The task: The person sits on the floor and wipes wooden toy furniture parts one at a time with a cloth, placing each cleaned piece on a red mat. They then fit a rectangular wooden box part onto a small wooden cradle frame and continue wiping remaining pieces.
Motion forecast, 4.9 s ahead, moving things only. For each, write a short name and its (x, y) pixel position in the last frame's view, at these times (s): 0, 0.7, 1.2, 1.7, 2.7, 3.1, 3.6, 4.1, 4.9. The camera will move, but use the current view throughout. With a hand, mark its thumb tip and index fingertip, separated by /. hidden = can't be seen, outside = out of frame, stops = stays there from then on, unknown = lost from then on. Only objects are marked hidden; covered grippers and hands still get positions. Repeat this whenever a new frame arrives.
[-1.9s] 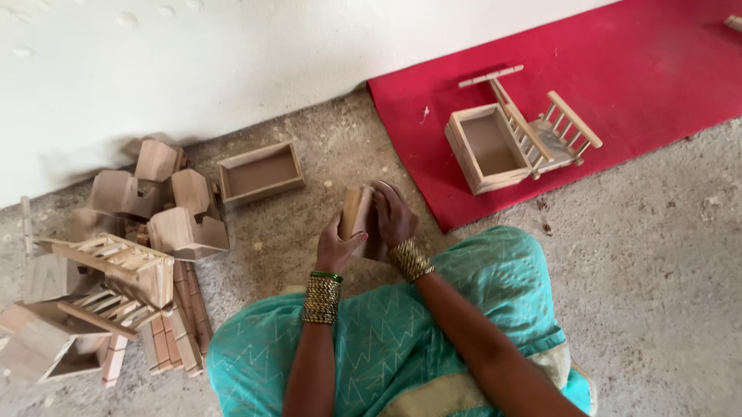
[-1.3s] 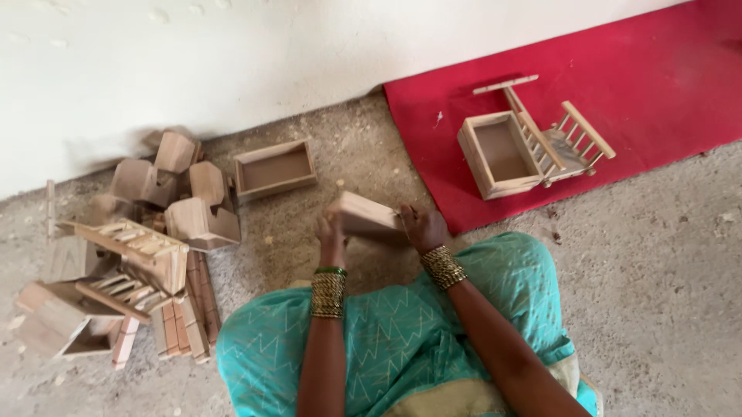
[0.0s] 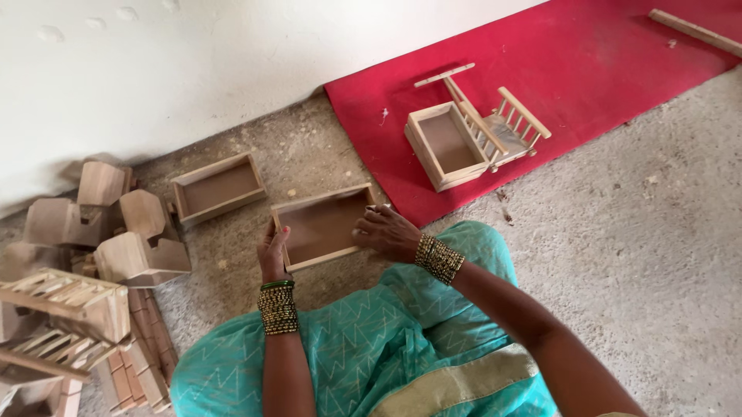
rectangular wooden tray: (325, 227) (455, 130) stops
rectangular wooden tray: (218, 189) (218, 189) (218, 189) (217, 188) (332, 220) (319, 234) (320, 235) (319, 237) (342, 232)
small whitish cloth: (378, 211) hidden hidden hidden (380, 192) (346, 225) (327, 228) (320, 235) hidden
left hand: (287, 221)/(278, 204) (298, 225)/(287, 214) (302, 222)/(287, 212) (273, 202)/(247, 182) (291, 215)/(302, 210) (281, 217)/(295, 224) (281, 218)/(295, 223) (295, 221)/(279, 228) (331, 229)/(302, 210)
right hand: (368, 262)/(362, 238) (436, 158)/(447, 157) (437, 161)/(449, 163) (442, 158)/(458, 166) (395, 164)/(382, 171) (340, 211)/(345, 199) (330, 225)/(323, 204) (321, 230)/(314, 219) (359, 198)/(347, 196)

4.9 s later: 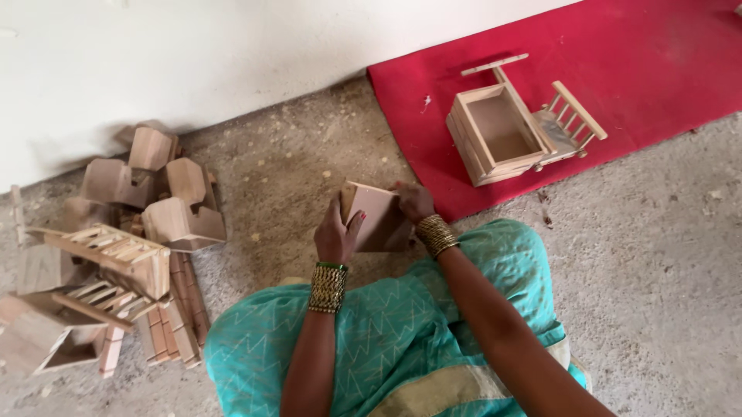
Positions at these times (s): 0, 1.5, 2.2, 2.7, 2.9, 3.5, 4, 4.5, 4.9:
rectangular wooden tray: (374, 218) (381, 208) (375, 214) (376, 206) (387, 200) (387, 211) (372, 210) (375, 200) (376, 195)
small whitish cloth: hidden hidden hidden hidden hidden (417, 179) (401, 188) (384, 196) (350, 219)
left hand: (362, 213)/(335, 192) (368, 221)/(351, 209) (372, 227)/(353, 217) (370, 225)/(344, 194) (364, 226)/(346, 199) (366, 210)/(343, 200) (351, 220)/(341, 217) (347, 205)/(340, 199) (342, 205)/(336, 193)
right hand: (393, 185)/(380, 182) (339, 207)/(334, 203) (373, 181)/(372, 173) (392, 173)/(383, 169) (350, 208)/(354, 199) (416, 168)/(413, 172) (412, 169)/(416, 172) (388, 198)/(385, 182) (359, 224)/(351, 214)

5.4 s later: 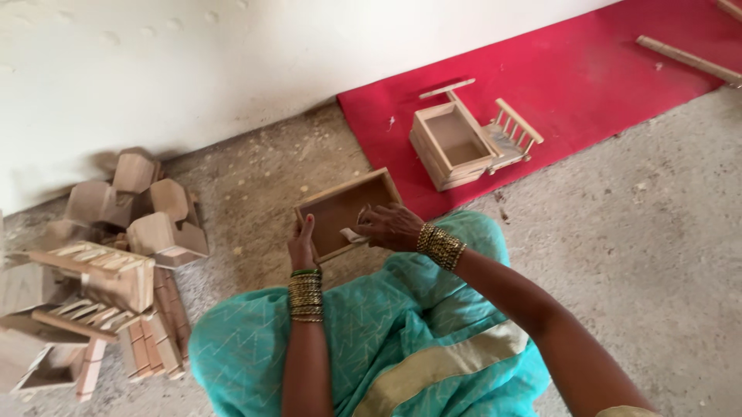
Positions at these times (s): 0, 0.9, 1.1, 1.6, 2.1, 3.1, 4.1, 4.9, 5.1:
rectangular wooden tray: (348, 215) (472, 136) (477, 136) (483, 136) (480, 134) (478, 134) (469, 135) stops
small whitish cloth: (357, 229) (466, 138) (466, 137) (485, 132) (490, 130) (486, 129) (377, 180) (355, 207) (356, 210)
railed wooden frame with T-shaped pole: (95, 285) (95, 285) (95, 285) (86, 295) (96, 296) (34, 284) (341, 203) (326, 206) (325, 208)
left hand: (307, 209)/(306, 205) (216, 212)/(201, 213) (189, 231)/(141, 228) (119, 271)/(48, 306) (102, 287)/(96, 294) (84, 292)/(65, 299) (319, 222)/(329, 219) (298, 220)/(299, 219) (291, 221)/(293, 221)
right hand: (369, 248)/(356, 229) (450, 142)/(461, 139) (454, 140)/(469, 140) (481, 134)/(488, 137) (487, 133)/(498, 124) (484, 131)/(491, 132) (382, 173)/(372, 170) (350, 217)/(348, 189) (349, 218)/(348, 193)

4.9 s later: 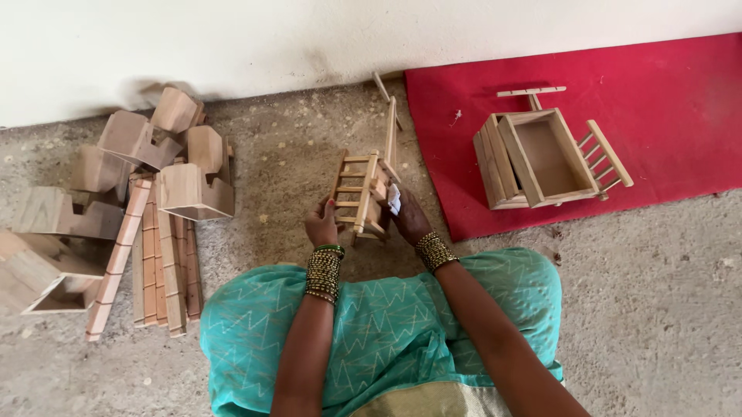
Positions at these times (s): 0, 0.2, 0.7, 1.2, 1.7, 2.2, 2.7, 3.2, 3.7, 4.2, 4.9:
small whitish cloth: (394, 199) (394, 202) (399, 199) (385, 212) (380, 167) (390, 151) (415, 148) (353, 199) (373, 229) (343, 191) (375, 237)
railed wooden frame with T-shaped pole: (364, 193) (363, 194) (366, 193) (356, 219) (368, 212) (374, 207) (382, 204) (370, 180) (360, 185) (366, 180) (371, 182)
left hand: (331, 197)/(332, 195) (324, 196)/(325, 196) (333, 191)/(332, 195) (310, 189)/(326, 208) (337, 192)/(345, 210) (341, 191)/(351, 209) (357, 190)/(376, 186) (354, 184)/(368, 177) (325, 178)/(329, 172) (348, 180)/(360, 172) (366, 174)/(378, 176)
right hand: (385, 208)/(391, 178) (384, 209)/(390, 182) (391, 204)/(396, 182) (400, 205)/(394, 191) (375, 165)/(399, 140) (382, 155)/(401, 133) (388, 145)/(403, 119) (370, 169)/(356, 150) (376, 225)/(359, 206) (345, 180)/(338, 150) (381, 218)/(374, 189)

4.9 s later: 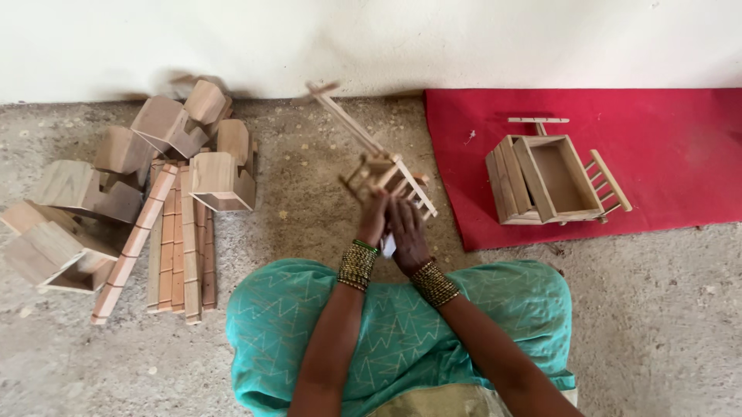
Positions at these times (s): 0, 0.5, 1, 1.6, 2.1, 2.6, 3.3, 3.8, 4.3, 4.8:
small whitish cloth: (388, 242) (395, 194) (423, 176) (382, 227) (384, 219) (375, 204) (379, 249) (368, 195) (364, 167) (361, 196)
railed wooden frame with T-shaped pole: (388, 189) (379, 198) (385, 211) (391, 214) (386, 214) (386, 214) (389, 228) (390, 233) (390, 244) (391, 229)
left hand: (384, 181)/(394, 185) (370, 190)/(337, 165) (369, 186)/(346, 173) (358, 192)/(348, 179) (356, 182)/(341, 171) (355, 190)/(343, 178) (366, 210)/(353, 191) (371, 203)/(357, 197) (370, 217)/(354, 211) (370, 198)/(353, 193)
right hand: (395, 224)/(392, 196) (407, 185)/(407, 168) (412, 169)/(424, 156) (364, 223)/(361, 209) (380, 246)/(368, 213) (363, 215)/(349, 187) (374, 254)/(368, 225) (361, 188)/(373, 160) (367, 154)/(392, 130) (360, 193)/(359, 173)

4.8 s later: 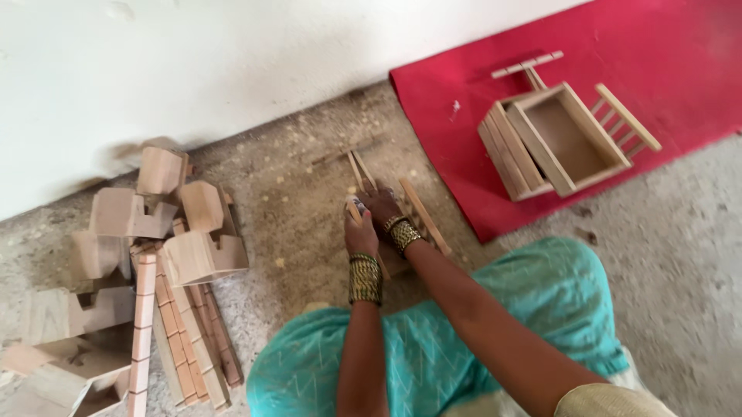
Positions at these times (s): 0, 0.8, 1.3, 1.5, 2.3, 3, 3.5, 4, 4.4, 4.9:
small whitish cloth: (357, 205) (387, 243) (384, 254) (391, 231) (642, 111) (655, 138) (686, 150) (572, 153) (485, 155) (402, 133)
railed wooden frame with T-shaped pole: (398, 229) (386, 234) (397, 226) (412, 211) outside (731, 92) (656, 153) stops
long grooved wooden stick: (196, 334) (196, 334) (196, 334) (196, 334) (196, 334) (196, 334) (196, 334) (196, 334) (174, 326) (371, 157)
left hand: (367, 205)/(348, 203) (373, 211)/(335, 206) (354, 218)/(369, 215) (358, 224)/(372, 204) (368, 228)/(374, 207) (371, 234)/(378, 218) (329, 201)/(312, 200) (214, 302)/(154, 318) (212, 307)/(181, 310) (384, 208)/(375, 224)
right hand: (354, 202)/(347, 181) (373, 265)/(371, 237) (368, 261)/(373, 247) (379, 232)/(391, 226) (624, 103)/(649, 92) (638, 129)/(651, 118) (652, 124)/(671, 116) unknown

